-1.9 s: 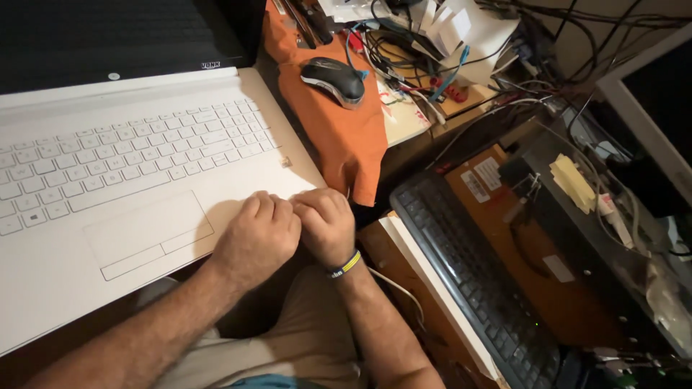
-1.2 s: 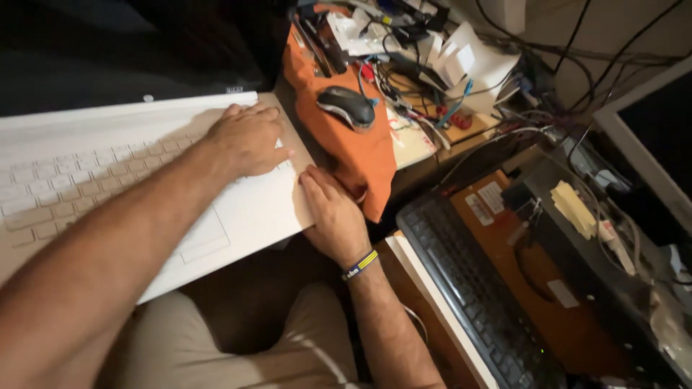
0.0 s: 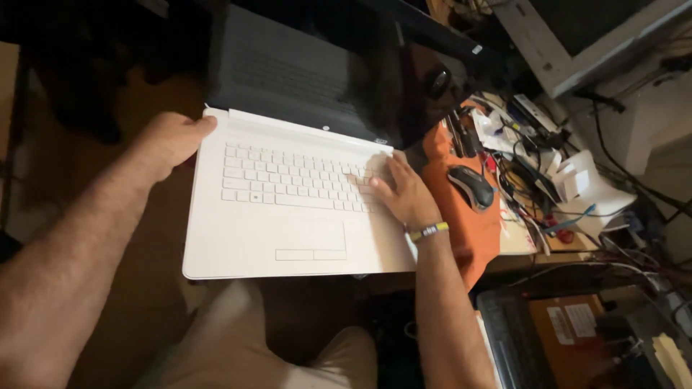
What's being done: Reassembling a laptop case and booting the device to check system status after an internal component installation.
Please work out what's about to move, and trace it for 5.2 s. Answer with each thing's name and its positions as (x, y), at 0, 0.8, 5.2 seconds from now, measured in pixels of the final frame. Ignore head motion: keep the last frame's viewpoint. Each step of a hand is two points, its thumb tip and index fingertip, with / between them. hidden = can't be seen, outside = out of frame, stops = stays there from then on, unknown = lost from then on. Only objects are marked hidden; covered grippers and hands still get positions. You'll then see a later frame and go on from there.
left hand: (219, 121)/(203, 138) (209, 172)/(212, 184) outside
right hand: (371, 180)/(387, 156) (217, 183)/(206, 153) (180, 321)/(164, 284)

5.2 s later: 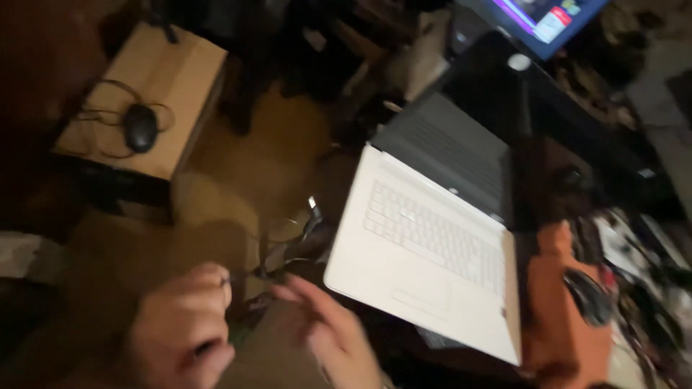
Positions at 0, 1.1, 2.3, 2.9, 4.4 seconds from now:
black charger cable with plug: (240, 279) (313, 160) (351, 139) (351, 139) hidden
left hand: (229, 342)/(210, 345) (317, 170)/(317, 164) (359, 142)/(357, 139) (360, 143)/(360, 140) (365, 182)/(382, 174)
right hand: (313, 322)/(301, 282) (457, 303)/(448, 283) (507, 278)/(513, 273) (502, 276)/(511, 272) (515, 369)/(537, 347)

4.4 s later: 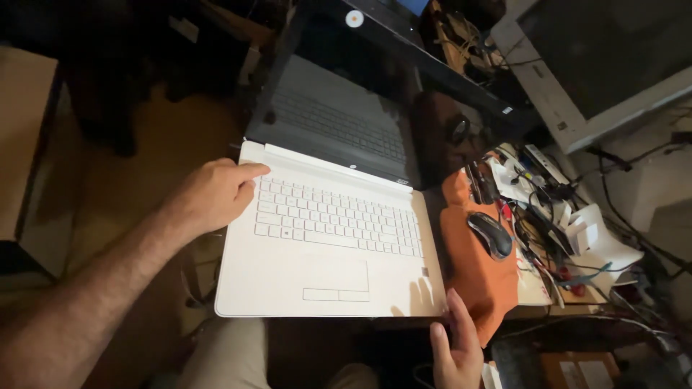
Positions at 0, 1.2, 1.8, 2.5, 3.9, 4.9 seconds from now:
white HP laptop: (344, 192) (353, 203) (359, 217) (354, 217) (353, 203) (348, 199)
left hand: (246, 183)/(265, 169) (235, 231)/(224, 205) (240, 290)/(241, 331) (255, 285)/(252, 312) (366, 306)/(361, 326) (228, 281)/(220, 313)
right hand: (437, 323)/(453, 296) outside/(414, 375) outside (288, 297)/(273, 322) (407, 306)/(383, 319) (454, 301)/(444, 315)

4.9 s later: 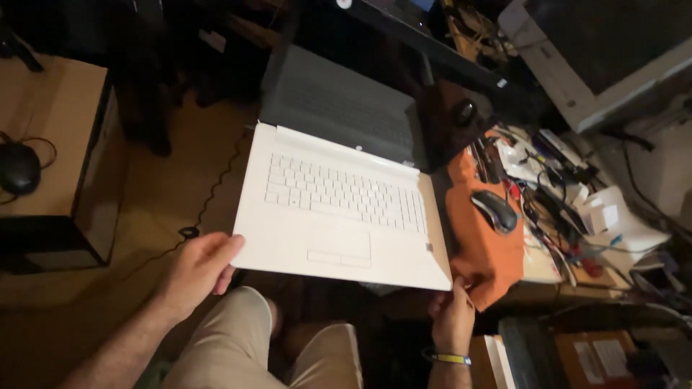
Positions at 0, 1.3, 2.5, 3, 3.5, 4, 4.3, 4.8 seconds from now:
left hand: (238, 241)/(231, 269) (248, 175)/(245, 195) unknown
right hand: (459, 277)/(448, 291) (449, 268)/(440, 291) outside/(317, 387) outside/(327, 388) (355, 341)/(354, 338) (409, 211)/(418, 194) (389, 189)/(398, 175) (384, 187)/(401, 167)

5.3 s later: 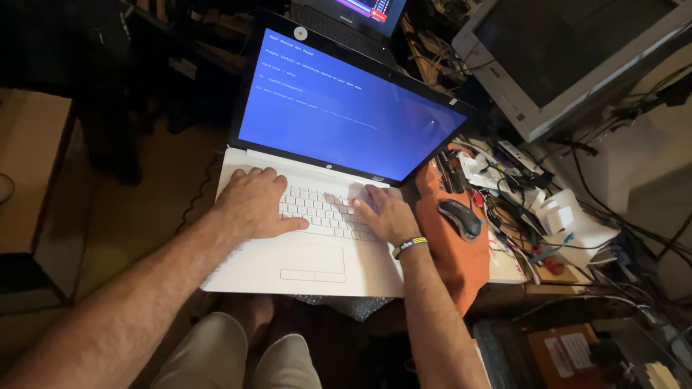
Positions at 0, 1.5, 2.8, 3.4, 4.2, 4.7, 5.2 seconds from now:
left hand: (310, 222)/(281, 187) (296, 229)/(273, 188) (278, 214)/(248, 156) (282, 228)/(271, 183) stops
right hand: (354, 202)/(367, 187) (387, 289)/(374, 261) (374, 287)/(374, 258) (376, 291)/(374, 258) stops

